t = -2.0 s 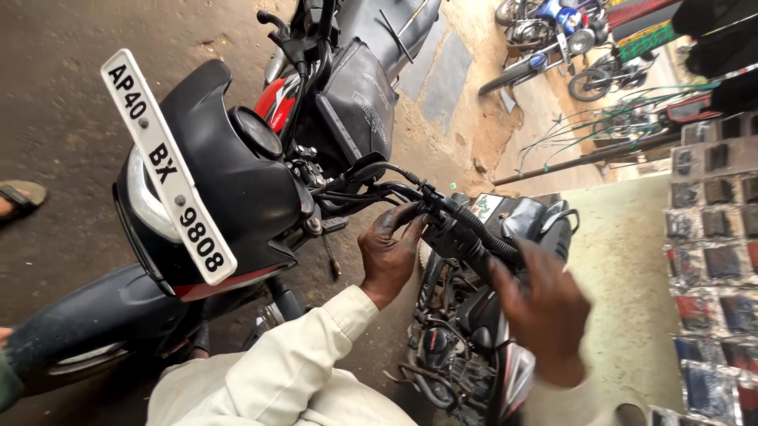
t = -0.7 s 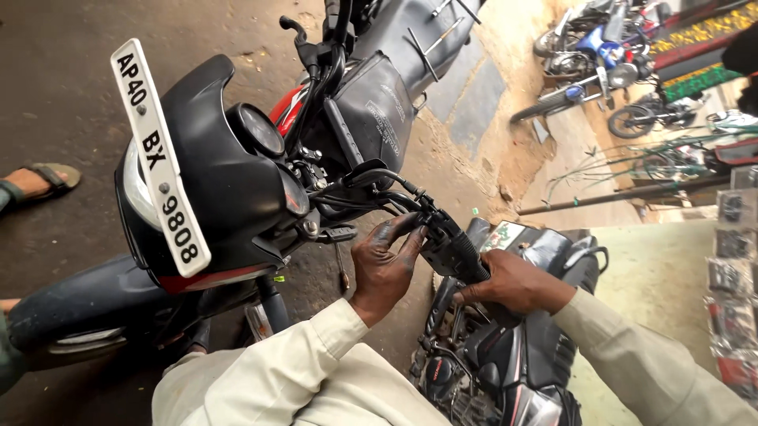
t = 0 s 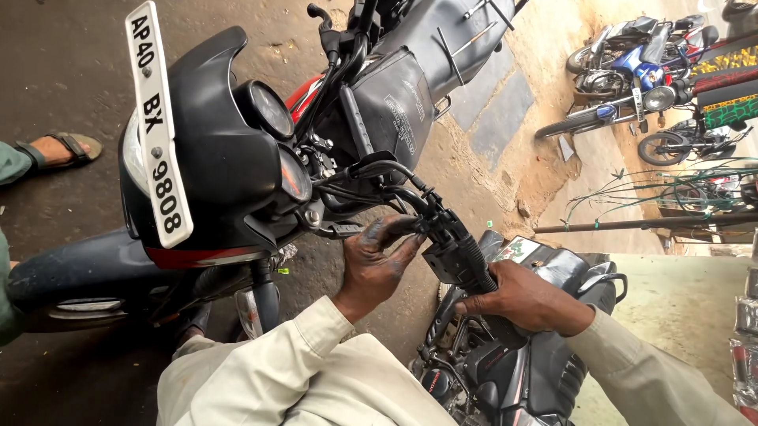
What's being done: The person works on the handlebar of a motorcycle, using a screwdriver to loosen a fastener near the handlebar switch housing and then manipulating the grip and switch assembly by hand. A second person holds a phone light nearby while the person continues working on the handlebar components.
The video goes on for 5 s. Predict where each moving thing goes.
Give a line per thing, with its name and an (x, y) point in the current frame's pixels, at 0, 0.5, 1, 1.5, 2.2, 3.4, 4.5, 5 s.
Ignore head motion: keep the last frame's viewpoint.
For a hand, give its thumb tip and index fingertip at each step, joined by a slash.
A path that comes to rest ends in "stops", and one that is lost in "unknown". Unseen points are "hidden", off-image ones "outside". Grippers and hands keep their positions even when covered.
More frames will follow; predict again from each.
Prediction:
small black wired switch: (420, 227) (414, 229) (418, 229) (414, 227) (424, 224) (430, 228) (398, 246) (393, 249)
left hand: (421, 238)/(415, 222) (406, 243)/(406, 225) (418, 241)/(415, 228) (415, 239)/(412, 224) (424, 233)/(420, 212) (429, 234)/(426, 215) (391, 258)/(389, 237) (382, 263)/(384, 245)
right hand: (459, 311)/(482, 302) (461, 313)/(486, 306) (467, 311)/(477, 299) (480, 301)/(471, 289) (473, 305)/(462, 281) (505, 280)/(476, 280) (411, 300)/(430, 266) (399, 263)/(404, 253)

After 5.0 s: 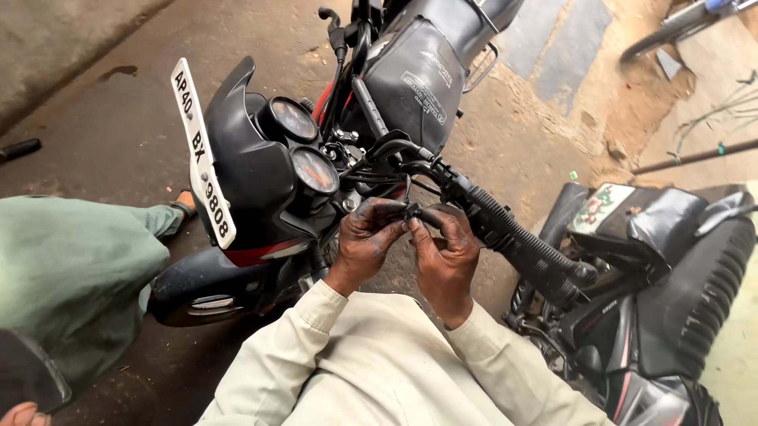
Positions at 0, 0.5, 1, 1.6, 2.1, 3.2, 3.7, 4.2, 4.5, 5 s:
small black wired switch: (411, 212) (412, 215) (412, 214) (418, 206) (429, 198) (432, 192) (433, 194) (430, 190) (428, 193) (420, 198)
black motorcycle handlebar with grip: (488, 220) (488, 220) (488, 220) (494, 219) (514, 213) (507, 213) (496, 218) (494, 215) (487, 219) (482, 214)
left hand: (406, 227)/(405, 211) (402, 225)/(405, 212) (411, 224)/(410, 213) (417, 214)/(413, 200) (431, 216)/(423, 196) (435, 208)/(423, 179) (430, 201)/(427, 182) (430, 201)/(422, 180) (432, 201)/(425, 180) (421, 208)/(415, 190)
right hand: (416, 223)/(419, 213) (411, 224)/(414, 218) (451, 264)/(473, 239) (514, 276)/(518, 255) (518, 262)/(533, 257) (513, 266)/(520, 257) (502, 271)/(513, 261) (503, 268)/(511, 251) (493, 268)/(497, 255) (500, 267)/(509, 254)

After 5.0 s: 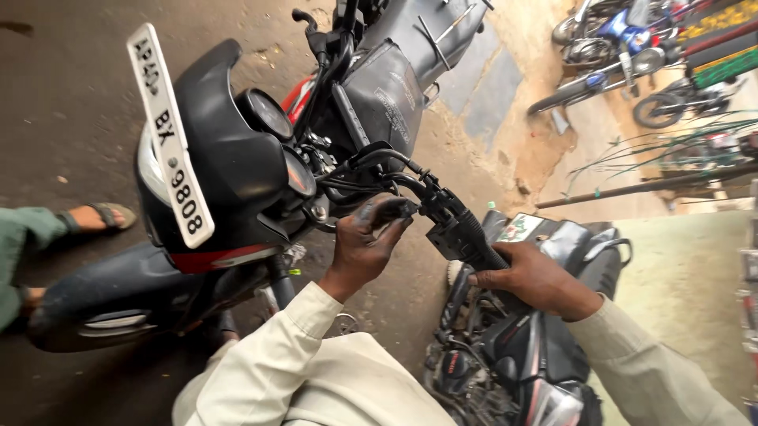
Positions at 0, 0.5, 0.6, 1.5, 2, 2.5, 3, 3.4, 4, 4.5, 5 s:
small black wired switch: (407, 209) (407, 213) (407, 215) (404, 230) (401, 235) (393, 235) (389, 240) (389, 241) (391, 236) (408, 221) (409, 210)
black motorcycle handlebar with grip: (454, 230) (457, 235) (458, 236) (461, 245) (459, 250) (463, 245) (463, 245) (463, 245) (463, 245) (459, 234) (468, 236)
left hand: (407, 219)/(404, 201) (406, 227)/(405, 208) (407, 228)/(405, 212) (400, 241)/(412, 232) (400, 251)/(407, 236) (386, 246)/(394, 221) (379, 239)/(390, 222) (380, 239)/(389, 224) (390, 248)/(399, 223) (410, 231)/(406, 208) (410, 223)/(403, 197)
right hand: (472, 279)/(476, 268) (469, 282)/(484, 282) (468, 281)/(482, 278) (466, 277)/(479, 260) (468, 281)/(481, 259) (431, 303)/(445, 274) (398, 246)/(398, 244) (394, 247)/(390, 250) (502, 281)/(539, 244) (480, 289)/(478, 273) (479, 283)/(486, 276)

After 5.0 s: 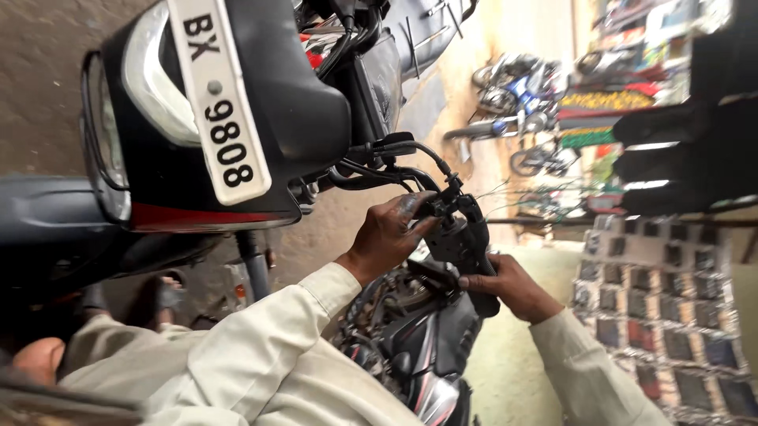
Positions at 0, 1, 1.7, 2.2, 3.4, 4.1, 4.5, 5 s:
black motorcycle handlebar with grip: (459, 240) (464, 240) (460, 246) (470, 244) (454, 240) (455, 239) (449, 240) (444, 240)
left hand: (434, 220)/(432, 193) (439, 212)/(432, 201) (450, 212)/(442, 198) (452, 207)/(445, 207) (443, 211)/(432, 201) (448, 216)/(441, 209) (443, 213)/(435, 210) (435, 214)/(426, 210)
right hand: (462, 284)/(462, 279) (465, 282)/(463, 273) (463, 286)/(458, 279) (483, 283)/(470, 274) (469, 284)/(465, 277) (477, 289)/(468, 280) (472, 291)/(461, 270) (466, 294)/(454, 270)

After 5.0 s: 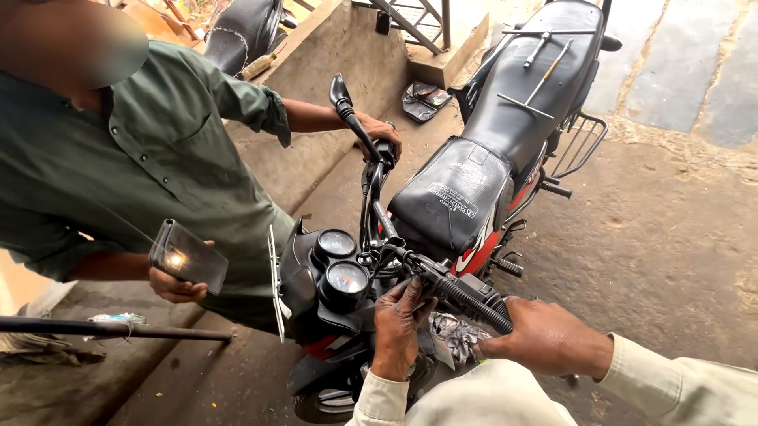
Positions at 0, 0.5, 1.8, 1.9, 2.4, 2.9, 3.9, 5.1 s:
small black wired switch: (423, 285) (422, 283) (426, 282) (425, 282) (413, 291) (403, 295) (415, 295) (404, 300)
left hand: (415, 281)/(424, 279) (416, 280)/(424, 279) (417, 279)/(427, 276) (415, 282)/(424, 278) (402, 291)/(407, 279) (404, 295)/(399, 278) (402, 295)/(408, 289) (390, 298)/(403, 280)
right hand: (481, 354)/(508, 329) (479, 352)/(515, 328) (482, 346)/(519, 331) (484, 346)/(520, 330) (481, 344)/(517, 326) (476, 345)/(520, 332) (476, 345)/(516, 337) (458, 343)/(499, 350)

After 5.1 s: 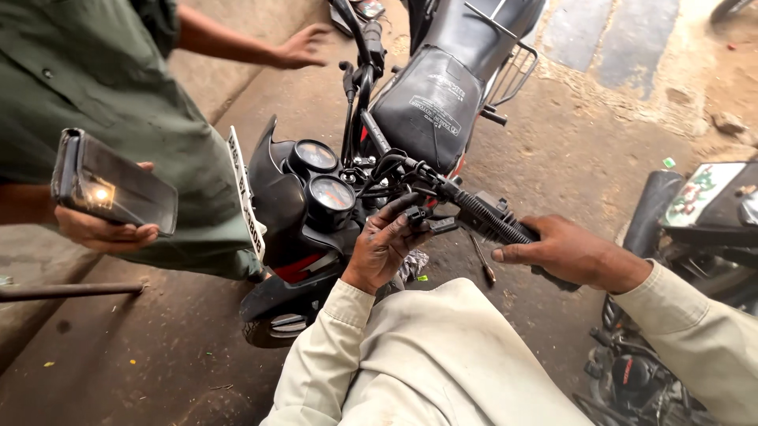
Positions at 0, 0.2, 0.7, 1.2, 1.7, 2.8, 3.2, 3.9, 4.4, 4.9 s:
small black wired switch: (417, 218) (414, 220) (411, 221) (411, 220) (416, 217) (410, 219) (401, 221) (409, 220) stops
left hand: (402, 216)/(414, 197) (399, 217)/(411, 199) (400, 218)/(411, 204) (397, 215)/(405, 206) (407, 218)/(408, 212) (400, 228)/(408, 206) (393, 231)/(398, 205) (408, 231)/(409, 215) (396, 230)/(399, 199) (391, 226)/(388, 196)
right hand: (491, 254)/(518, 258) (490, 254)/(519, 257) (490, 251)/(520, 257) (494, 246)/(518, 257) (508, 235)/(515, 242) (357, 148)/(357, 149) (353, 167)/(358, 169) (373, 218)/(366, 184) (412, 226)/(406, 219) (422, 223)/(406, 220)

